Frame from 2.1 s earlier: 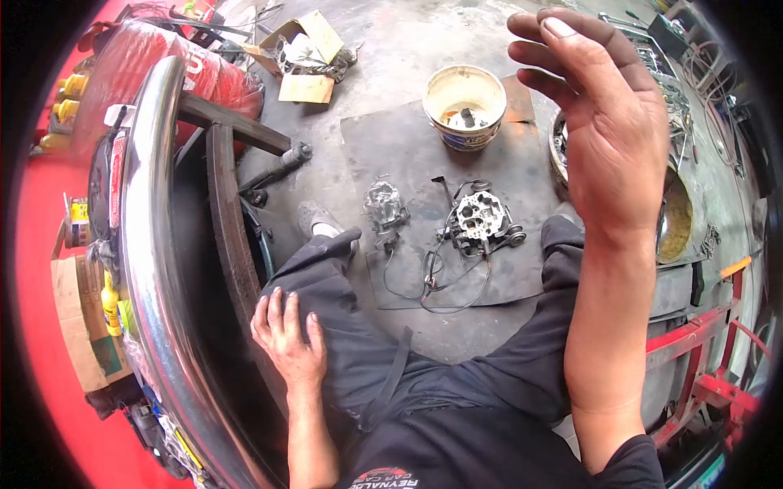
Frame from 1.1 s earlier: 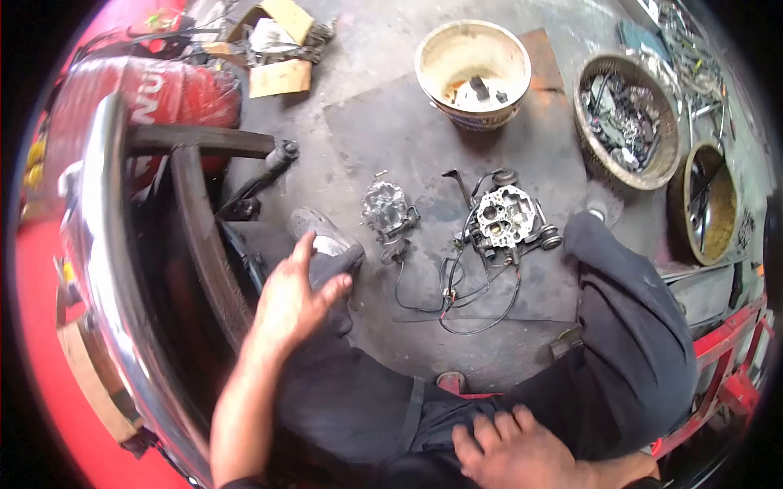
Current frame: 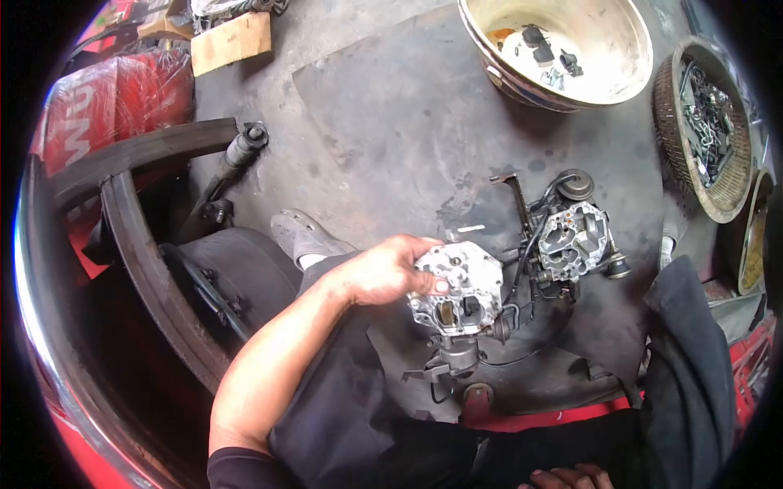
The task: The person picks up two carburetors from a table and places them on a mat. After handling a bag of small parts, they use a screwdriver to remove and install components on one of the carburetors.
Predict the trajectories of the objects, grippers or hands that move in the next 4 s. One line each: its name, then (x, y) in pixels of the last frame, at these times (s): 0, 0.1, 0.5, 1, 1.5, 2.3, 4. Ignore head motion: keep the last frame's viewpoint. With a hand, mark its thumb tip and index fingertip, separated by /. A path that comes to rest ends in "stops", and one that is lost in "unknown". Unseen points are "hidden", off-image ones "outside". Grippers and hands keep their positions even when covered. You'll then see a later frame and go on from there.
silver carburetor top cover: (458, 297) (465, 306) (464, 311) (456, 316) (456, 317) (432, 258) (450, 224)
left hand: (449, 290)/(460, 265) (459, 301)/(469, 276) (457, 306)/(466, 282) (452, 308)/(462, 286) (448, 306)/(462, 286) (422, 253)/(428, 231) unknown

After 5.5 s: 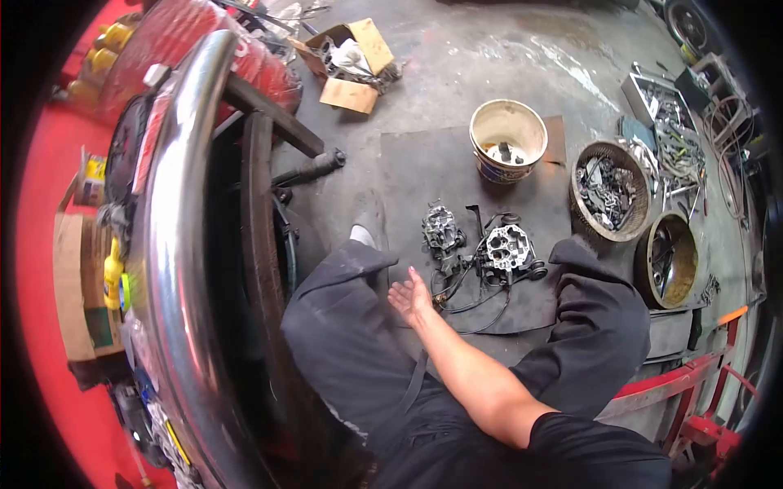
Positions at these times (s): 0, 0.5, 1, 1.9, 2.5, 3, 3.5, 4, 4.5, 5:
silver carburetor top cover: (442, 230) (442, 230) (421, 234) (408, 251) (420, 242) (418, 243) (410, 253) (412, 261) stops
black and yellow screwdriver: hidden (316, 250) (370, 208) (374, 219) (378, 220) (383, 220) (368, 244) (371, 292) (368, 296) (367, 297)

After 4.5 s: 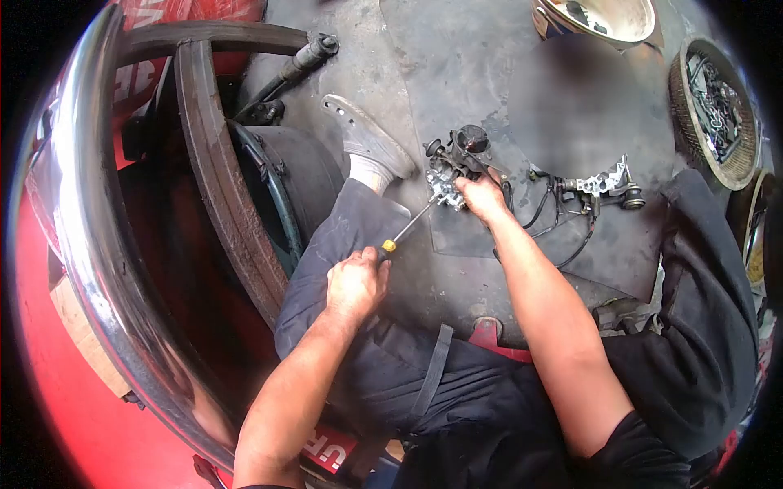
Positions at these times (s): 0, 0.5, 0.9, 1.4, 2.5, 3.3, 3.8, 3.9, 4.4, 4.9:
silver carburetor top cover: (450, 177) (450, 175) (456, 173) (472, 163) (467, 174) (462, 178) (463, 178) (464, 178) (461, 177) (471, 177)
black and yellow screwdriver: (389, 246) (387, 247) (388, 246) (404, 252) (403, 258) (411, 264) stops
left hand: (386, 264)/(372, 261) (388, 262)/(370, 263) (385, 266)/(368, 257) (404, 274)/(387, 256) (403, 277)/(389, 261) (411, 279)/(399, 268) (411, 282)/(397, 267) (411, 281)/(397, 267) (411, 280)/(396, 265) (414, 285)/(399, 274)
right hand: (457, 179)/(463, 172) (458, 179)/(461, 178) (464, 173)/(475, 164) (484, 158)/(489, 148) (478, 169)/(482, 156) (466, 175)/(472, 157) (466, 175)/(477, 157) (465, 175)/(477, 156) (464, 174)/(471, 153) (480, 169)/(489, 156)

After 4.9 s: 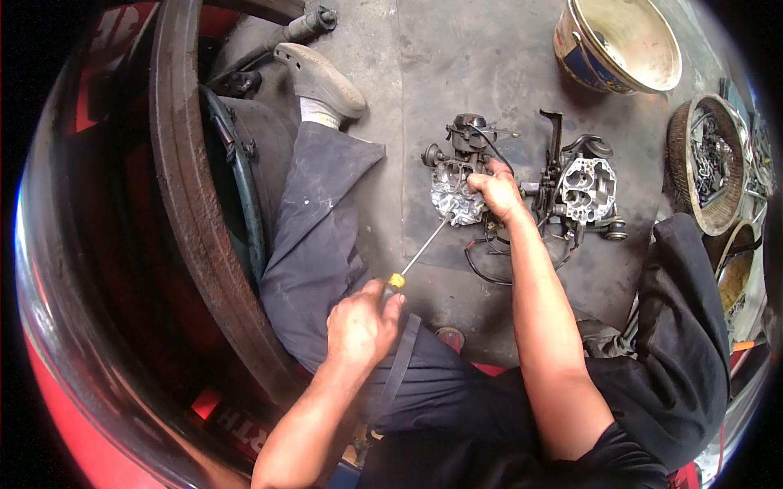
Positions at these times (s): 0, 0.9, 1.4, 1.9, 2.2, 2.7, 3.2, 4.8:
silver carburetor top cover: (460, 187) (472, 176) (473, 176) (456, 142) (457, 141) (465, 141) stops
black and yellow screwdriver: (396, 281) (401, 281) (412, 273) (333, 268) (318, 271) (310, 268) outside hidden
left hand: (396, 301)/(378, 287) (397, 307)/(379, 286) (408, 301)/(390, 278) (336, 303)/(312, 284) (321, 305)/(296, 288) (315, 309)/(274, 289) unknown
right hand: (474, 181)/(481, 168) (491, 176)/(479, 163) (491, 174)/(479, 159) (475, 139)/(472, 139) (475, 139)/(480, 144) (432, 199)/(453, 194) unknown

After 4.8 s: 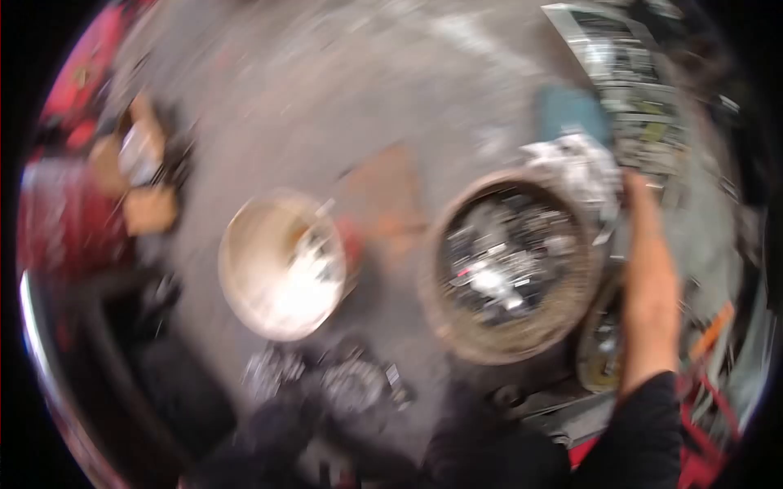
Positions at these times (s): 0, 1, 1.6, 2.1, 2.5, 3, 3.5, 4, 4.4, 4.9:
black and yellow screwdriver: hidden (165, 415) (226, 410) (231, 409) (237, 404) (248, 408) stops
flat steel wrench: hidden (129, 383) (162, 391) (169, 389) (207, 433) (175, 398) (183, 398) stops
left hand: (176, 486)/(178, 470) (146, 404)/(163, 388) (169, 405)/(180, 400) (176, 403)/(186, 400) (203, 443)/(192, 426) (181, 420)/(167, 408) (186, 419)/(172, 406) stops
right hand: (616, 174)/(614, 175) (173, 432)/(162, 416) (222, 410)/(224, 405) (228, 408)/(231, 405) (235, 402)/(241, 407) (239, 403)/(244, 407) (243, 400)/(246, 404) stops

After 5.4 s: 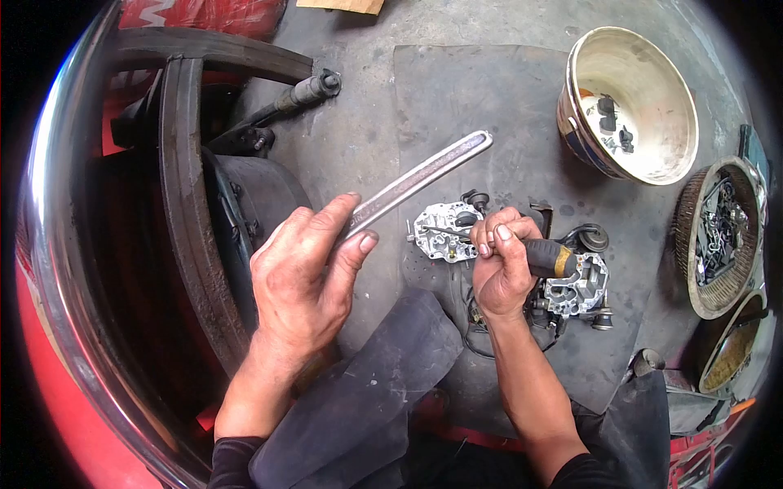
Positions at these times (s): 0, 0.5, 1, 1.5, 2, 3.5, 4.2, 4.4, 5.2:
black and yellow screwdriver: (514, 248) (501, 248) (493, 257) (491, 261) (493, 260) (495, 261) (490, 263) (492, 263) (509, 254)
flat steel wrench: (400, 188) (472, 220) (562, 407) (516, 353) (511, 335) (524, 314) (512, 322) (563, 385) (537, 341)
left hand: (368, 241)/(351, 200) (393, 275)/(410, 228) (467, 407)/(517, 400) (449, 384)/(482, 380) (464, 379)/(482, 357) (484, 351)/(494, 345) (479, 362)/(484, 362) (507, 401)/(515, 401) (480, 367)/(491, 369)
right hand: (500, 232)/(501, 243) (482, 233)/(485, 246) (475, 243)/(478, 252) (479, 242)/(480, 252) (478, 253)/(479, 260) (478, 256)/(485, 263) (476, 264)/(483, 269) (475, 261)/(482, 267) (499, 255)/(504, 261)

